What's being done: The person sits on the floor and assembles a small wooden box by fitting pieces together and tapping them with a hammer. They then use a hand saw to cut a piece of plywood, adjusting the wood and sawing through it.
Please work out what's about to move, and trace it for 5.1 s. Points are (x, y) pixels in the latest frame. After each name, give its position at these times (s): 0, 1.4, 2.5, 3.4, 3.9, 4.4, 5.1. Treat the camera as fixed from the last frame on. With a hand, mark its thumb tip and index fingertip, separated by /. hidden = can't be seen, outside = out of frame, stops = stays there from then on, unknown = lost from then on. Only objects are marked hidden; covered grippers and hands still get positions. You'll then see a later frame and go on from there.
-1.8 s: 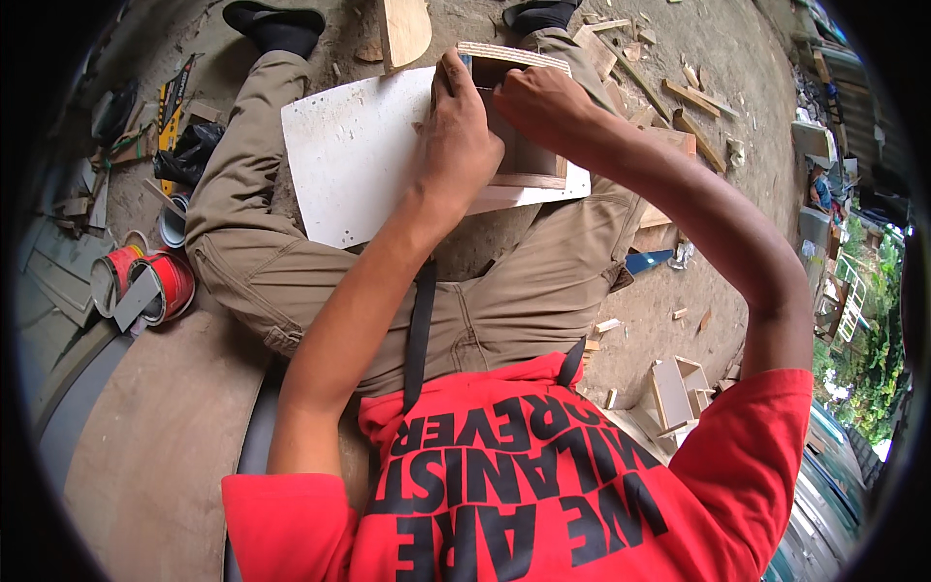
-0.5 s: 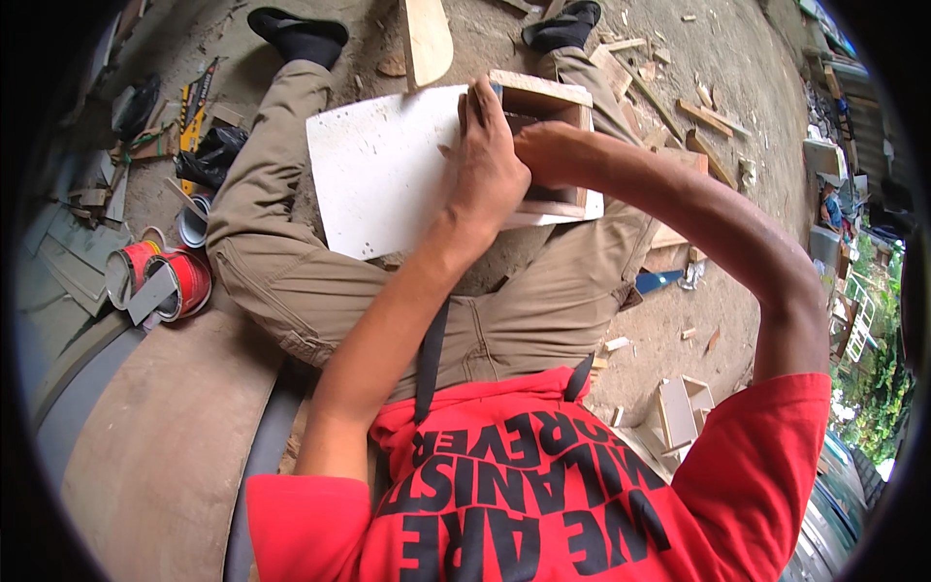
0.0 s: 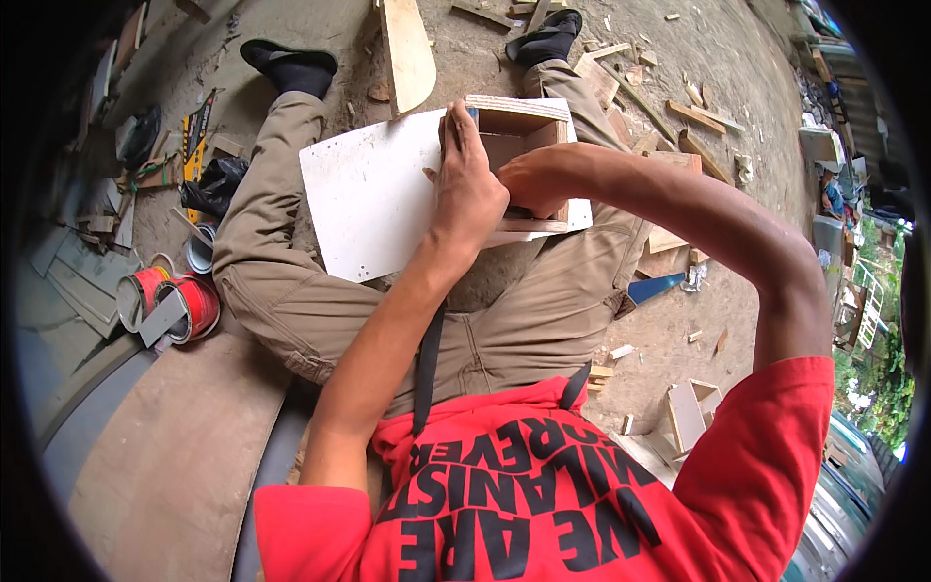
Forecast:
small open wooden box: (512, 163) (407, 186) (429, 227) (370, 102) stops
low wooden bench with white top: (415, 186) (415, 186) (415, 186) (440, 174) (412, 94) (429, 88) (418, 86)
small white rectangular panel: hidden (574, 171) (565, 247) (536, 52) stops
long pale board with curved end: (407, 52) (407, 52) (407, 52) (407, 52) (407, 52) (370, 3) outside
left hand: (476, 163)/(455, 100) (350, 209)/(314, 161) (453, 238)/(420, 189) (321, 191)/(332, 215) (281, 108)/(300, 130) (307, 19)/(306, 47) outside/(307, 21)
right hand: (529, 205)/(514, 204) (557, 173)/(568, 150) (481, 234)/(502, 132) (553, 142)/(558, 161) (528, 60)/(533, 87) (553, 67)/(568, 71) (523, 32)/(551, 21)

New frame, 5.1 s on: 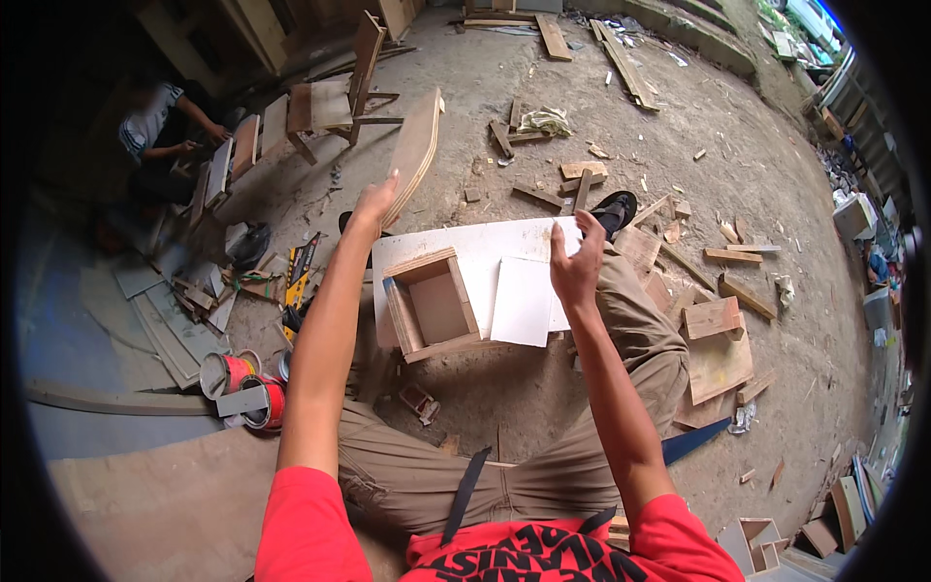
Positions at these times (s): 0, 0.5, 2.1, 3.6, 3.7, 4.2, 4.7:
small open wooden box: (432, 303) (432, 303) (432, 303) (470, 281) (515, 291) (695, 365) (714, 356)
low wooden bench with white top: (480, 274) (478, 289) (525, 258) (535, 240) stops
small white rectangular panel: (522, 301) (522, 301) (522, 301) (522, 301) (522, 301) (605, 301) (772, 328)
long pale board with curved end: (415, 153) (476, 146) (520, 51) stops
left hand: (396, 172)/(398, 201) (436, 248)/(442, 254) (358, 237)/(403, 238) (452, 242)/(441, 250) (487, 236)/(472, 243) (559, 281)/(553, 252) (622, 300)/(631, 279)
right hand: (554, 227)/(576, 213) (486, 246)/(489, 225) (624, 269)/(632, 261) (496, 230)/(520, 216) (532, 240)/(542, 233) (685, 355)/(684, 362) (666, 338)/(670, 339)

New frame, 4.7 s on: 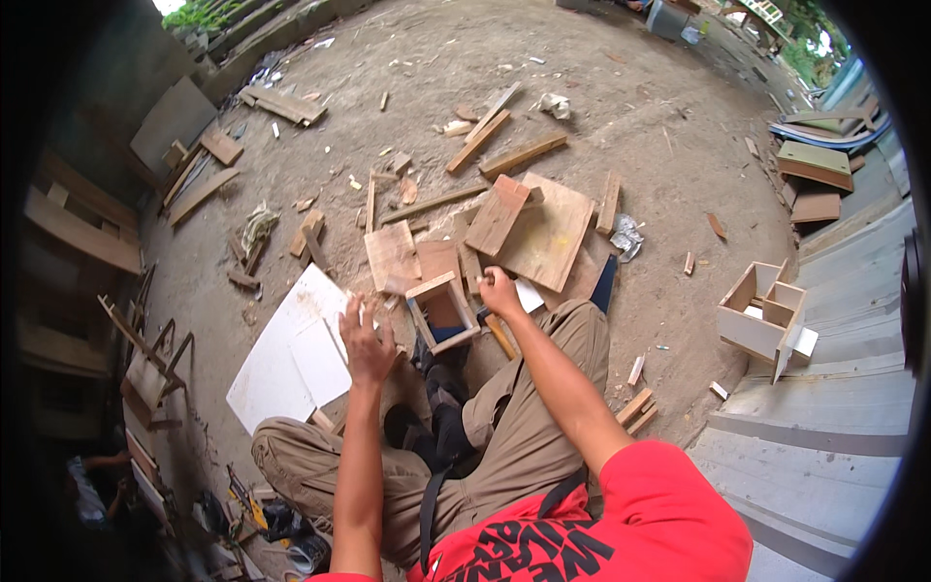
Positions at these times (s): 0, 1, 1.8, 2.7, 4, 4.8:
hand saw with orange handle: (602, 291) (602, 291) (602, 291) (603, 306) (610, 308) (577, 311)
left hand: (385, 322)/(373, 302) (363, 349)/(345, 333) (368, 346)/(348, 327) (372, 321)/(350, 309) (382, 318)/(362, 301) (361, 328)/(342, 316)
right hand: (478, 279)/(486, 272) (510, 340)/(519, 331) (550, 299)/(574, 299) (560, 330)/(579, 328) (568, 345)/(584, 337) (541, 345)/(552, 341)

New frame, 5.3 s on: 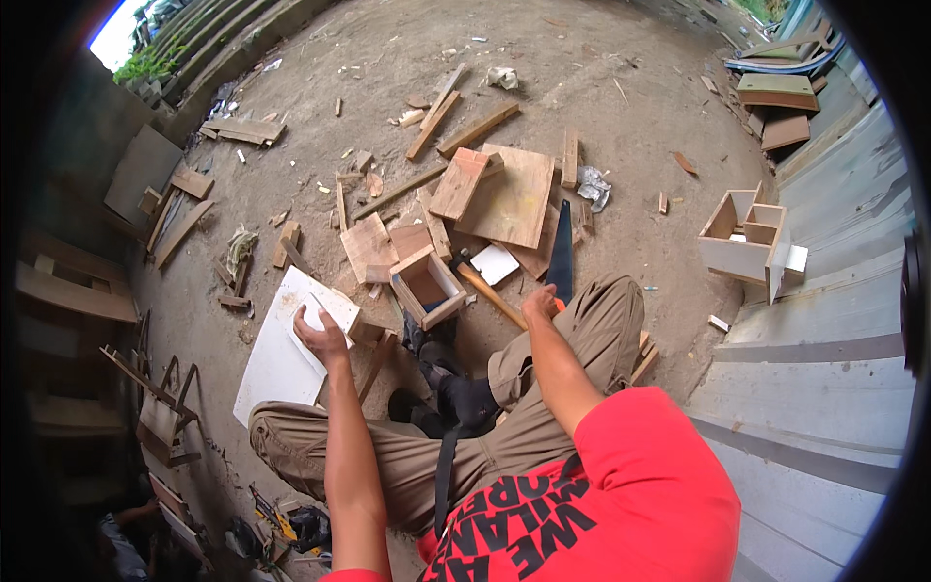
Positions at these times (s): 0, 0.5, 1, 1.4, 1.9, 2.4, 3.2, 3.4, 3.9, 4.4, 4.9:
small open wooden box: (428, 287) (428, 287) (428, 287) (428, 287) (428, 287) (428, 287) (428, 287) (428, 287) (450, 258) (519, 216) (519, 216)
small white rectangular panel: (320, 327) (300, 346) (305, 349) (315, 335) (314, 328) (319, 320) (337, 314) (336, 314) (342, 315) stops
hand saw with orange handle: (560, 265) (471, 228) (373, 337) (382, 329) (369, 337) (378, 339) (553, 229) (556, 248) stops
thin reddish plywood piece with blue patch: (412, 244) (412, 244) (412, 244) (412, 244) (412, 244) (412, 244) (412, 244) (412, 244) (412, 244) (412, 244) (423, 262)
left hand: (321, 312)/(303, 308) (317, 326)/(300, 317) (326, 305)/(307, 296) (332, 292)/(318, 288) (332, 294)/(316, 293) (334, 290)/(318, 293) (326, 289)/(312, 292) (323, 292)/(308, 294) (325, 292)/(311, 293) (323, 296)/(311, 292) (300, 362)/(296, 356)
right hand: (543, 292)/(547, 294) (479, 271)/(488, 250) (409, 377)/(405, 348) (419, 375)/(414, 347) (406, 386)/(400, 352) (412, 389)/(402, 355) (534, 263)/(540, 237) (491, 273)/(507, 250) (479, 252)/(487, 254) (449, 261)/(461, 236) (437, 318)/(447, 286)

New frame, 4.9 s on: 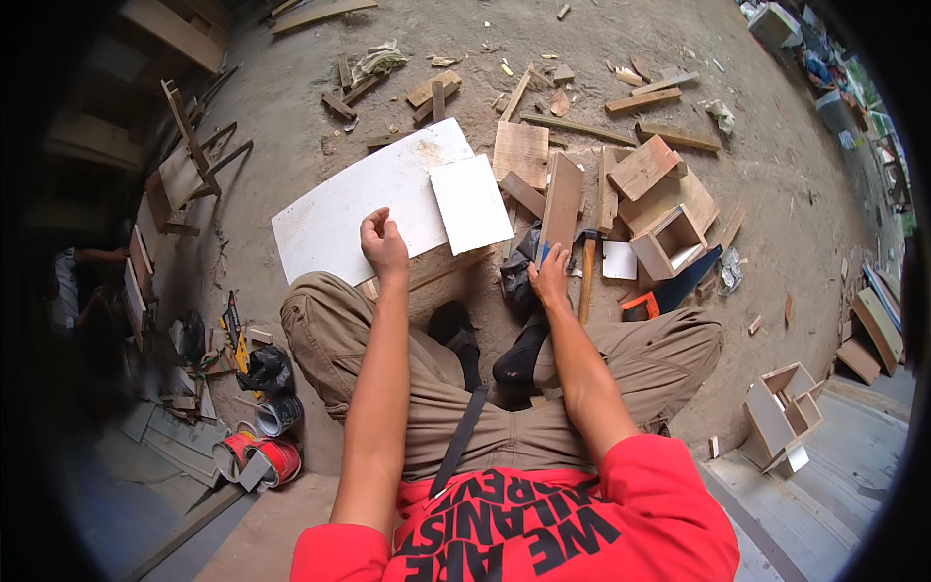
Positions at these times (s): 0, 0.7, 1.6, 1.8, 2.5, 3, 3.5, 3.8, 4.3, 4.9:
small white rectangular panel: (471, 204) (463, 206) hidden hidden (504, 202) (504, 202) (493, 207) stops
thin reddish plywood piece with blue patch: (560, 208) (549, 225) (472, 210) (471, 208) (452, 208) (443, 213) stops
left hand: (387, 218)/(386, 209) (450, 222)/(427, 203) (434, 206)/(427, 197) (438, 208)/(429, 199) (421, 213)/(412, 204) (419, 226)/(407, 216) (425, 225)/(413, 217) (420, 228)/(414, 222) (418, 229)/(407, 219) (421, 228)/(410, 212)
right hand: (532, 263)/(561, 243) (560, 266)/(568, 253) (520, 259)/(512, 244) (521, 243)/(527, 224) (475, 250)/(493, 216) (465, 256)/(483, 219) (500, 232)/(498, 232) (495, 236)/(486, 244) (485, 240)/(480, 246) (485, 244)/(484, 233)

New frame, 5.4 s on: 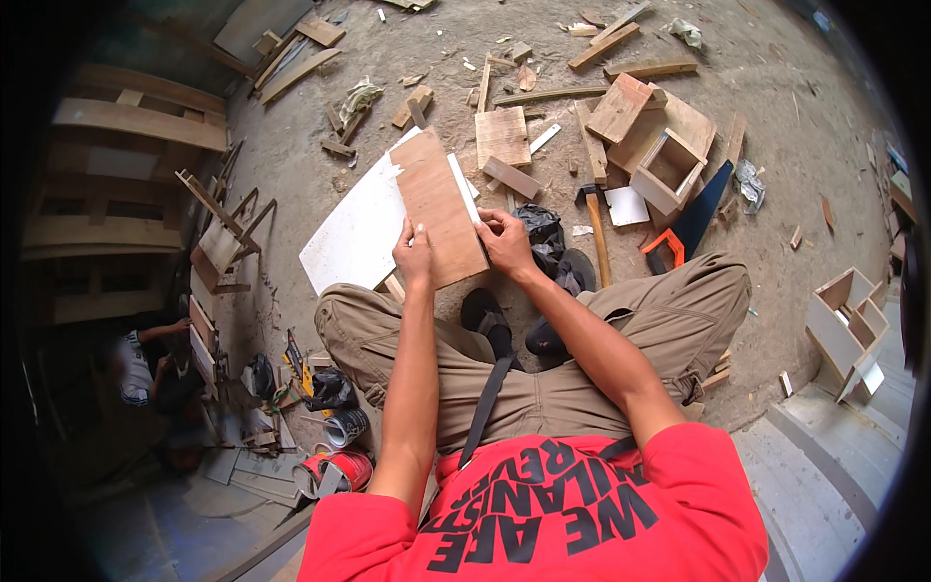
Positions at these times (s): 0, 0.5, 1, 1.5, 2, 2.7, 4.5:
hand saw with orange handle: (689, 223) (689, 223) (689, 223) (689, 223) (689, 223) (687, 230) (446, 118)
thin reddish plywood piece with blue patch: (439, 207) (439, 207) (437, 209) (444, 212) (443, 215) (443, 213) (447, 181)
left hand: (419, 225)/(408, 215) (421, 225)/(410, 215) (421, 229)/(407, 219) (447, 178)/(437, 152) (443, 182)/(437, 157) (444, 180)/(437, 155) (453, 164)/(442, 137)
right hand: (476, 222)/(476, 213) (473, 220)/(480, 212) (462, 231)/(478, 218) (484, 218)/(493, 217) (601, 260)/(618, 261) (653, 260)/(672, 257) (480, 190)/(495, 201)

